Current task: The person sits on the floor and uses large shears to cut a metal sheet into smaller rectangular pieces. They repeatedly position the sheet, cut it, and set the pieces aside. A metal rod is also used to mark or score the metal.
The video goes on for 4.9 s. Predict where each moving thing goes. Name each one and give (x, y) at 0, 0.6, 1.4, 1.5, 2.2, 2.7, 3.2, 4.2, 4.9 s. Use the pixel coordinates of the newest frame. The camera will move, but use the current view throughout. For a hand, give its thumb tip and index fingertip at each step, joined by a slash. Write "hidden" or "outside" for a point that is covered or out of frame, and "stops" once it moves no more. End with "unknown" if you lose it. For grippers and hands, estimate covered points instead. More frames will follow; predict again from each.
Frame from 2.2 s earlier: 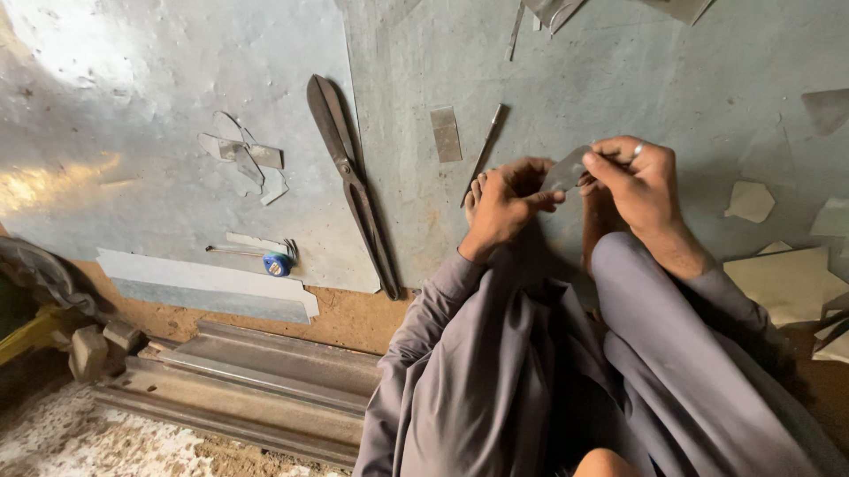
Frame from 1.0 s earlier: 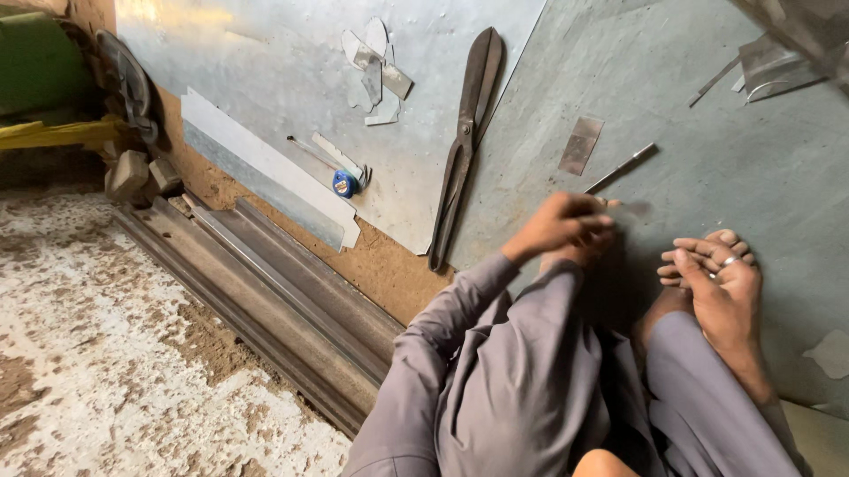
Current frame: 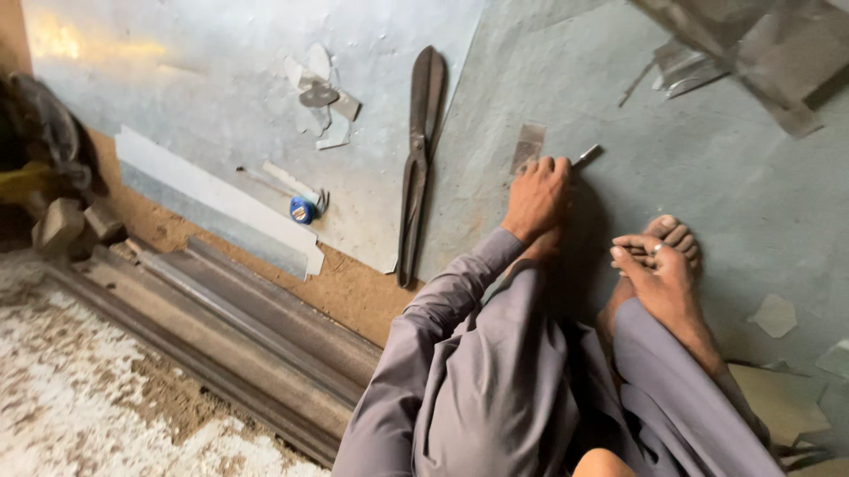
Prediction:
thin metal scribing rod: (570, 168) (527, 172) (571, 196) (575, 203) (593, 186) (585, 192) (586, 198) (588, 199) (587, 191)
long sheet metal strip: (736, 46) (736, 46) (604, 45) (600, 46) (744, 67) (748, 80) (745, 91) (745, 104) (735, 105)
left hand: (571, 194)/(561, 170) (534, 181)/(525, 173) (598, 191)/(589, 203) (602, 198)/(594, 210) (623, 197)/(607, 202) (608, 203)/(605, 198) (609, 209)/(605, 205) (613, 211)/(607, 206) (609, 205)/(604, 199)
right hand: (618, 252)/(616, 242) (788, 155)/(795, 152) (642, 200)/(640, 190) (638, 199)/(641, 195) (660, 217)/(650, 213) (681, 212)/(672, 209) (691, 185)/(709, 167) (694, 188)/(719, 165) (689, 190)/(711, 168)

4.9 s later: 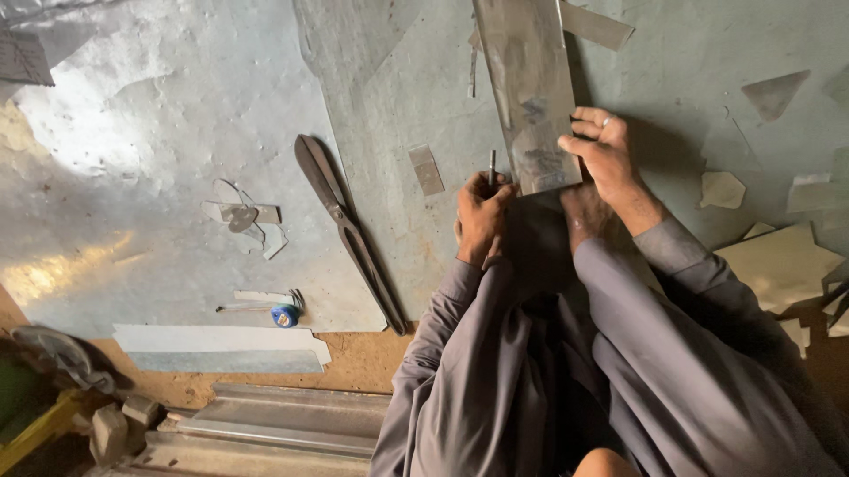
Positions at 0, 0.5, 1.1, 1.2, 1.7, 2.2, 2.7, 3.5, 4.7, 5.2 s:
thin metal scribing rod: (492, 179) (492, 168) (490, 164) (488, 165) (491, 162) (478, 171) (478, 183) (476, 187) (476, 178) (452, 167)
long sheet metal strip: (527, 80) (524, 68) (510, 40) (510, 44) (518, 61) (503, 60) (496, 29) (509, 55) (502, 66) (482, 57)
small polygonal metal template: (722, 189) (722, 189) (722, 189) (712, 190) (654, 172) (633, 133) stops
left hand: (510, 186)/(503, 183) (509, 175)/(503, 172) (506, 172)/(498, 175) (505, 172)/(497, 174) (505, 171)/(497, 171) (492, 176)/(492, 172) (495, 188)/(490, 190) (496, 191)/(491, 194) (493, 178)/(490, 186) (466, 168)/(468, 179)
right hand: (564, 140)/(573, 111) (618, 167)/(623, 155) (699, 204)/(740, 182) (693, 204)/(737, 182) (659, 185)/(656, 180) (644, 178)/(643, 166) (561, 159)/(565, 139) (542, 186)/(549, 163) (534, 189)/(545, 162) (612, 158)/(612, 145)

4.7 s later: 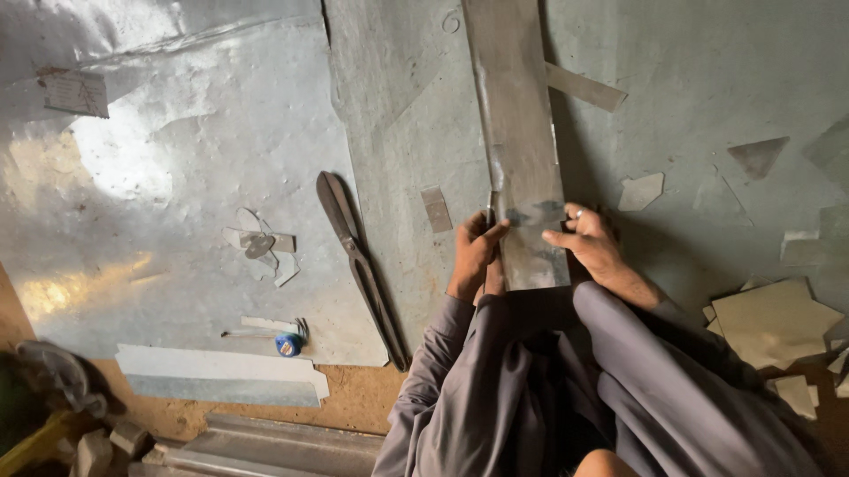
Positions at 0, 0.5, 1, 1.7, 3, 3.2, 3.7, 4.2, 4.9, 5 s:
thin metal scribing rod: (490, 219) (468, 208) (482, 194) (505, 205) (501, 196) (502, 194) (501, 188) (500, 198) stops
long sheet metal strip: (517, 122) (528, 101) (543, 105) (600, 33) (562, 96) (561, 100) (562, 95) (595, 59) (588, 70) (582, 84)
triangular metal piece: (757, 156) (757, 156) (757, 156) (757, 156) (765, 156) (763, 157) (778, 176) (641, 211) (649, 212) (653, 214)
left hand: (505, 220)/(503, 226) (481, 209)/(483, 219) (493, 200)/(494, 205) (521, 217)/(510, 216) (518, 202)/(512, 204) (519, 202)/(513, 204) (519, 198)/(511, 200) (520, 205)/(511, 209) stops
right hand: (545, 233)/(556, 209) (619, 208)/(619, 196) (592, 225)/(590, 218) (743, 166)/(755, 137) (584, 222)/(585, 208) (586, 222)/(588, 206) (598, 217)/(604, 203) (640, 232)/(643, 224) (631, 227)/(655, 202) (644, 219)/(659, 211)

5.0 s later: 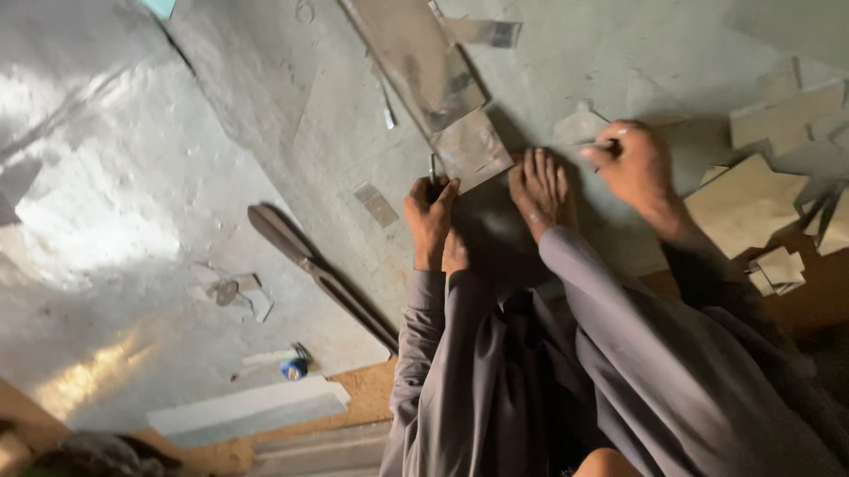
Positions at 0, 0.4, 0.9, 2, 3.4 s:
thin metal scribing rod: (432, 178) (434, 179) (462, 164) (445, 171) (457, 177)
long sheet metal strip: (424, 74) (428, 114) stops
triangular metal piece: (593, 146) (545, 163) (482, 151) (475, 159) (476, 159)
left hand: (452, 179)/(445, 185) (451, 177)/(440, 187) (475, 182)/(462, 149) (452, 195)/(445, 166) (455, 195)/(454, 171)
right hand: (588, 150)/(601, 137) (529, 156)/(531, 152) (504, 169)/(485, 143) (495, 174)/(486, 158) (497, 179)/(487, 159)

